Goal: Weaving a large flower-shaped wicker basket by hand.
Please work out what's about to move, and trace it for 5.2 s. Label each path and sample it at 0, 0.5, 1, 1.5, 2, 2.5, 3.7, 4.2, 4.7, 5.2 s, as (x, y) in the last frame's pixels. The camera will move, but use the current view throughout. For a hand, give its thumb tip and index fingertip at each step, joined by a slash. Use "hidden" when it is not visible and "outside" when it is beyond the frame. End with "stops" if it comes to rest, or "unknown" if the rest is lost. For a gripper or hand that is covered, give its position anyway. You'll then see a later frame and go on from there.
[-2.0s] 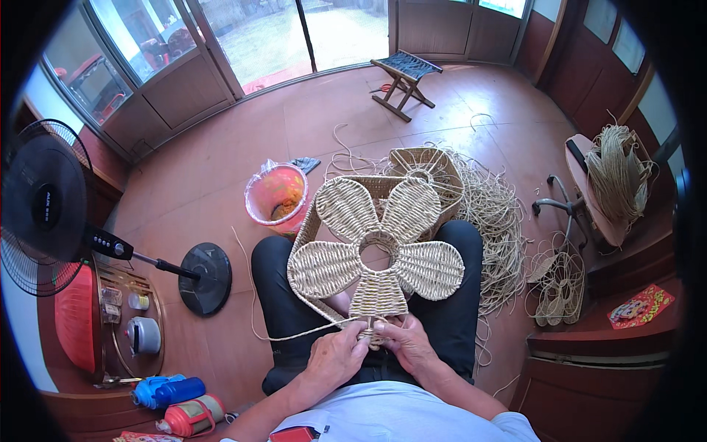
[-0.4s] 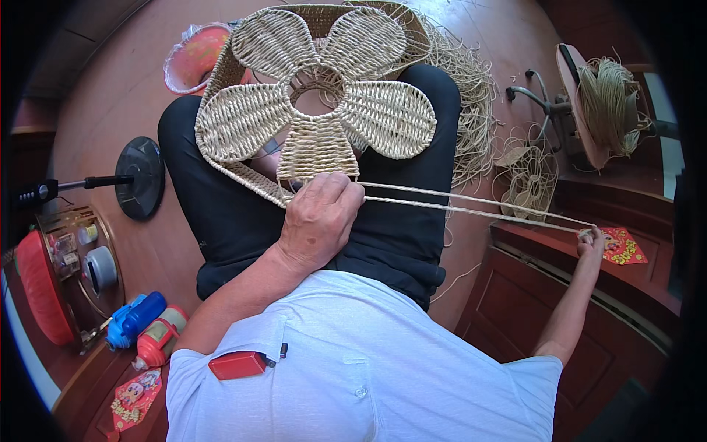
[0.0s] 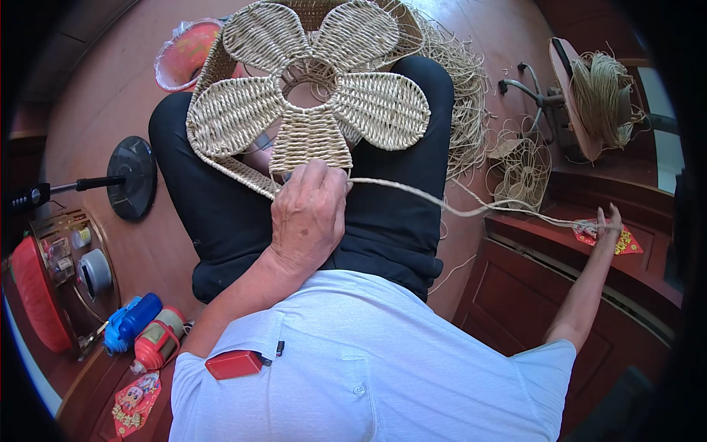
long twisted straw cord: (464, 212) (417, 171) (392, 165) (468, 181) (402, 163) (404, 166) (397, 172) (393, 174) (382, 168) (388, 171)
left hand: (340, 187)/(338, 185) (338, 191)/(337, 183) (345, 197)/(342, 185) (359, 189)/(352, 183) (324, 180)/(314, 181) (322, 179)/(311, 177) (306, 184)/(299, 181) (301, 183)/(294, 177) (228, 140)/(229, 133) (265, 164)/(255, 167)
right hand: (601, 196)/(602, 202) (378, 204)/(369, 177) (393, 181)/(368, 162) (560, 189)/(564, 190) (550, 178)/(545, 172) (333, 180)/(333, 165) (328, 186)/(314, 179) (331, 189)/(337, 180) (302, 216)/(294, 190) (290, 215)/(287, 186)

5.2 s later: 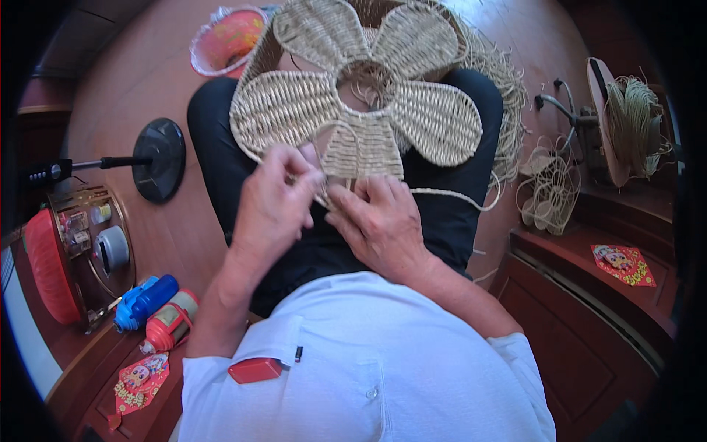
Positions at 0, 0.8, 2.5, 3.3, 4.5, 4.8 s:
flower-shaped wicker basket: (363, 87) (357, 102) (363, 93) (363, 91) (363, 102) (361, 92)
long twisted straw cord: (436, 191) (437, 199) (303, 172) (331, 123) (277, 204) (261, 185)
left hand: (316, 169)/(305, 171) (308, 191)/(298, 188) (326, 207)/(334, 191) (327, 209)/(334, 190) (332, 187)/(328, 151) (310, 184)/(318, 157)
right hand: (334, 221)/(335, 194) (335, 226)/(340, 204) (376, 173)/(385, 176) (396, 125)/(399, 135) (350, 204)/(359, 198) (356, 191)/(366, 188)

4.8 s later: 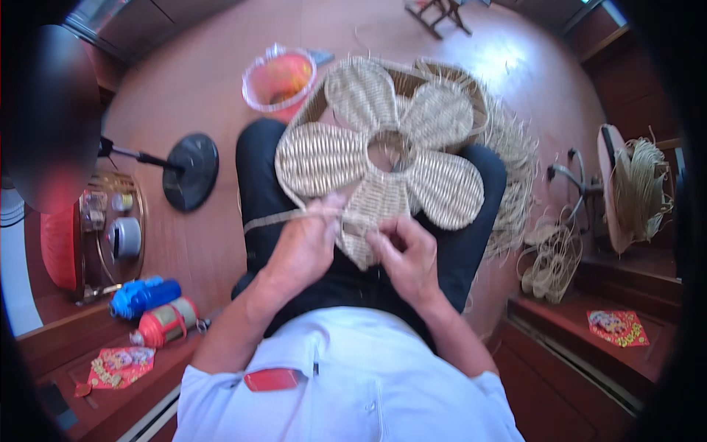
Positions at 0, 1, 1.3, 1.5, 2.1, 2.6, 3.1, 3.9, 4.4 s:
long twisted straw cord: (289, 215) (176, 220) (223, 144) (303, 160) (288, 194) (280, 206) (282, 215) (286, 210) (297, 209)
left hand: (332, 224)/(342, 202) (46, 221)/(50, 216) (64, 164)/(61, 158) (316, 240)/(324, 227) (347, 253)/(358, 231) (353, 257)/(354, 237) (349, 255)/(351, 230) (346, 250)/(348, 232) (355, 248)/(359, 236)
right hand: (370, 237)/(379, 235) (323, 242)/(336, 239) (363, 225)/(370, 225) (378, 230)/(386, 232) (367, 226)/(373, 221) (374, 244)/(375, 221) (372, 237)/(373, 215) (380, 235)/(390, 215) (394, 237)/(387, 223)

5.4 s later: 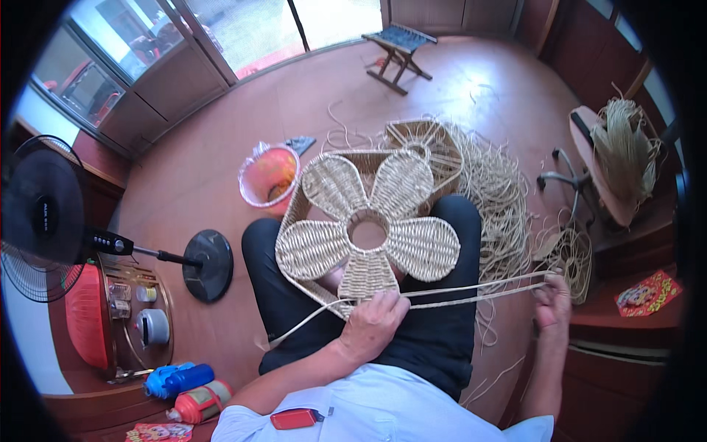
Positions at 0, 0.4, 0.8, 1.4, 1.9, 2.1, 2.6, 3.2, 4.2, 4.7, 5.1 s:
long twisted straw cord: (475, 292) (512, 285) (445, 286) (441, 285) (430, 279) (477, 301) (521, 295) (443, 293) stops
left hand: (396, 314)/(398, 308) (403, 314)/(402, 308) (388, 300)/(382, 298) (369, 295)/(364, 291) (389, 300)/(389, 292) (411, 309)/(408, 302) (398, 299)/(391, 300) (378, 300)/(372, 299) (376, 295)/(374, 290) (364, 304)/(361, 299) (365, 301)/(362, 298)
right hand: (547, 278)/(555, 270) (621, 257)/(620, 258) (531, 286)/(525, 279) (388, 299)/(390, 281) (428, 300)/(430, 288) (527, 275)/(522, 277) (629, 271)/(630, 273) (386, 301)/(388, 287) (387, 299)/(385, 287) (389, 299)/(378, 293) (389, 300)/(379, 293)

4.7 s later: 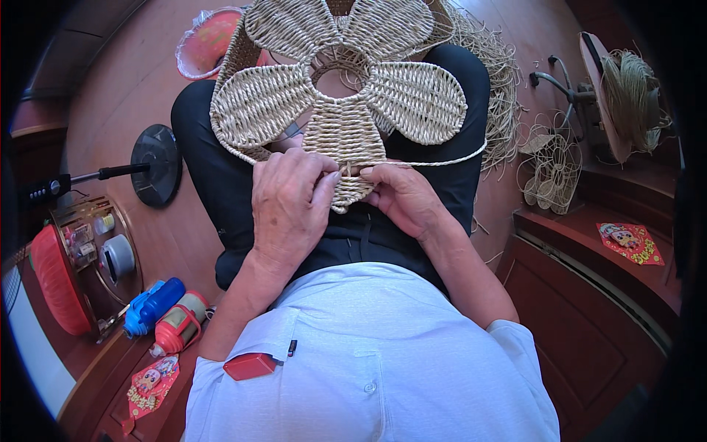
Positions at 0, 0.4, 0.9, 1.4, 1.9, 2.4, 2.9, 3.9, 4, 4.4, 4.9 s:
long twisted straw cord: (436, 164) (434, 163) (418, 154) (285, 153) (306, 129) (417, 168) (415, 168) (148, 201) (161, 159) (244, 179) (244, 167)
left hand: (333, 176)/(329, 170) (335, 173)/(331, 168) (314, 171)/(314, 161) (252, 139)/(252, 135) (286, 127)/(283, 125) (309, 171)/(301, 167) (297, 179)/(280, 173) (43, 261)/(46, 257) (53, 232)/(52, 227) (303, 197)/(314, 173) (288, 183)/(295, 157)
right hand: (366, 170)/(350, 162) (366, 171)/(352, 162) (371, 186)/(386, 174) (333, 198)/(323, 171) (319, 206)/(318, 176) (324, 204)/(329, 178) (326, 205)/(333, 184) (305, 174)/(318, 171) (316, 168)/(329, 168) (328, 166)/(339, 163) (331, 174)/(336, 168)

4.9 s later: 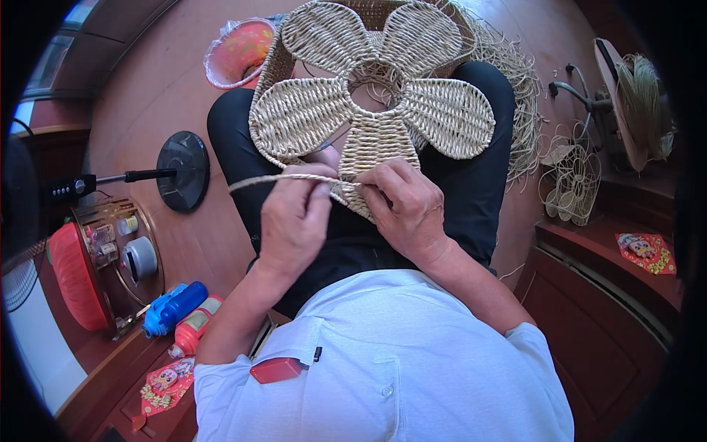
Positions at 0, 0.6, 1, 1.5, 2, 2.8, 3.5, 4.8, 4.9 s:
long twisted straw cord: (282, 177) (285, 185) (276, 217) (171, 206) (303, 172) (285, 211) (250, 225) (262, 228) (268, 221)
left hand: (325, 194)/(332, 169) (333, 184)/(344, 135) (221, 227)/(219, 192) (37, 234)/(33, 236) (342, 203)/(352, 177) (356, 206)/(356, 182) (340, 195)/(341, 175) (373, 195)/(377, 184) (381, 203)/(384, 192)
right hand: (367, 186)/(372, 181) (364, 187)/(366, 178) (329, 207)/(335, 190) (350, 179)/(363, 179) (382, 172)/(396, 171) (413, 184)/(423, 164) (368, 188)/(363, 172) (379, 198)/(377, 161) (383, 200)/(390, 164)

